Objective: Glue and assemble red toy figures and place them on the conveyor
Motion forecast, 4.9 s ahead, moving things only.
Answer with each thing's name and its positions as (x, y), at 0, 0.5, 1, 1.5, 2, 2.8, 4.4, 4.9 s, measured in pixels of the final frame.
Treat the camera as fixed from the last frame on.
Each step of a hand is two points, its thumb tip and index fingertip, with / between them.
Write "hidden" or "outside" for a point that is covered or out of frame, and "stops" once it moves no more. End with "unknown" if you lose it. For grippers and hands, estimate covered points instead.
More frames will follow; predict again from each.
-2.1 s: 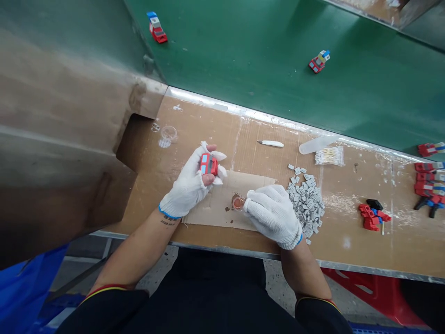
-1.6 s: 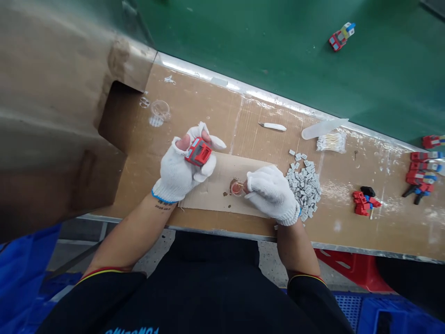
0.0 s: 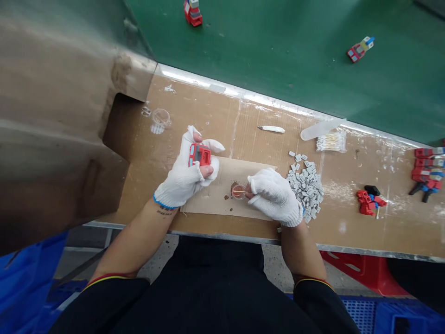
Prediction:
red toy torso: (200, 156) (207, 157) (211, 172) (219, 170) (215, 169) (209, 151) (235, 187) (236, 187)
cotton swab: (241, 191) (242, 191) (243, 192) (243, 193) (242, 192) (241, 192) (251, 195) (248, 196)
left hand: (218, 168)/(201, 145) (223, 162)/(221, 146) (226, 177)/(225, 159) (231, 182)/(224, 156) (218, 175)/(221, 161) (217, 157)/(213, 146) (239, 196)/(235, 192) (239, 188)/(236, 191)
right hand: (245, 190)/(248, 198) (241, 190)/(250, 198) (242, 189)/(250, 199) (242, 191)/(249, 198) (242, 192)/(250, 197) (241, 191)/(248, 199) (247, 198)/(259, 209) (246, 193)/(256, 210)

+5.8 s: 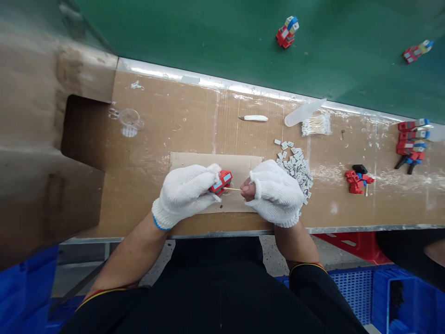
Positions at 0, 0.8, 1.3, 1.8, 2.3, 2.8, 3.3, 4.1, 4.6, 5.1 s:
red toy torso: (221, 183) (178, 151) (179, 149) (187, 149) (230, 167) (229, 169) (229, 172) (233, 179) (229, 185) (234, 196)
small grey plate: hidden hidden hidden (301, 153) (262, 176) (245, 190) hidden hidden (234, 195) (236, 205)
left hand: (225, 186)/(218, 185) (193, 157)/(176, 145) (193, 155)/(175, 146) (208, 157)/(189, 144) (237, 181)/(229, 153) (231, 181)/(227, 158) (223, 181)/(235, 164) (233, 193)/(236, 181) (231, 195)/(233, 185) unknown
right hand: (237, 188)/(237, 197) (229, 190)/(230, 198) (280, 144)/(276, 146) (299, 153)/(295, 156) (263, 173)/(257, 168) (244, 188)/(242, 186) (227, 191)/(218, 190) (227, 203)/(225, 211) (236, 206)/(226, 215) (231, 207)/(229, 197)

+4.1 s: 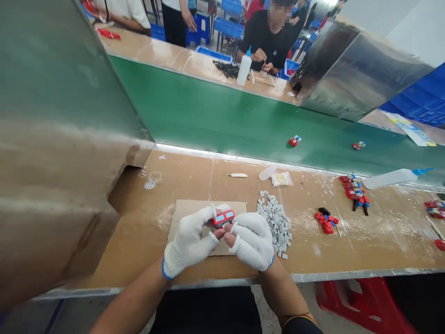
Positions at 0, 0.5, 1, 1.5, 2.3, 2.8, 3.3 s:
red toy torso: (223, 218) (220, 223) (225, 236) (220, 237) (213, 225) (226, 243) (268, 276)
small grey plate: hidden (224, 229) (227, 244) (224, 244) (214, 230) (225, 236) (266, 273)
right hand: (219, 235)/(218, 242) (225, 237)/(218, 245) (223, 248)/(221, 236) (224, 239)/(216, 225) (208, 243)/(209, 232) (214, 253)/(226, 240) (312, 268)/(275, 261)

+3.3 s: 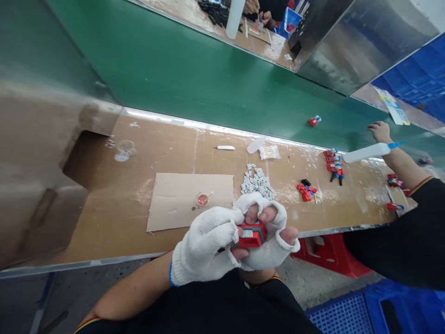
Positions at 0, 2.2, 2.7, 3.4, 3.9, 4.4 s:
red toy torso: (250, 236) (209, 232) (216, 236) (233, 244) (244, 245) (242, 242)
right hand: (292, 227)/(257, 223) (174, 212)/(196, 228) (168, 220)/(189, 214) (243, 254)/(224, 241) (274, 258)/(241, 234) (265, 258)/(238, 232)

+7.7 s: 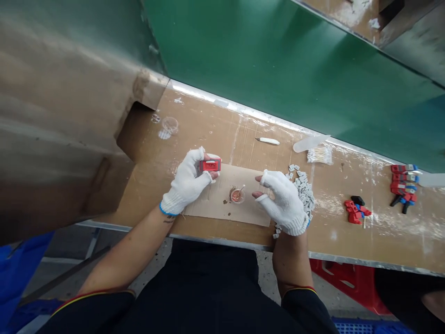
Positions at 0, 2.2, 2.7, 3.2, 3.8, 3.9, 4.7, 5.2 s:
red toy torso: (211, 166) (189, 159) (189, 159) (189, 159) (189, 159) (189, 159) (205, 161) (208, 159)
handful of grey, blue and yellow toy parts: hidden hidden hidden (218, 157) (238, 133) (232, 133) stops
left hand: (216, 175)/(205, 161) outside unknown

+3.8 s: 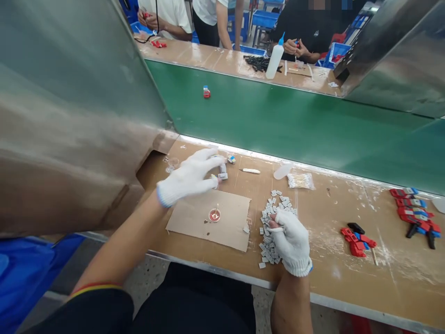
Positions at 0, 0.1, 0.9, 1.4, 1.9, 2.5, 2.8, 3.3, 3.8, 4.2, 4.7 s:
red toy torso: (185, 188) (185, 188) (193, 187) (196, 186) (198, 189) (200, 190) (209, 203) (212, 207) (212, 208) (210, 209) (207, 206)
cotton swab: (218, 212) (218, 212) (218, 210) hidden hidden (217, 211) (220, 208) (213, 204) (213, 203) (214, 203) (218, 202)
small grey plate: hidden hidden hidden (198, 183) (200, 186) (202, 186) (213, 200) (216, 206) (215, 206) (214, 205) (211, 202)
left hand: (212, 182)/(220, 174) (179, 184)/(183, 169) (194, 194)/(193, 183) (200, 194)/(198, 183) (200, 198)/(199, 189) (203, 198)/(205, 188) (210, 214)/(204, 201) (212, 218)/(209, 208) (212, 221)/(208, 205) (213, 220)/(208, 209) (212, 213)/(206, 206)
right hand: (271, 219)/(267, 225) (271, 217)/(265, 221) (225, 208)/(222, 214) (216, 215)/(215, 224) (214, 220)/(214, 229) (224, 207)/(227, 217) (227, 207)/(235, 214) (218, 202)/(219, 212) (218, 201)/(222, 215) (218, 202)/(220, 219) (221, 204)/(222, 214)

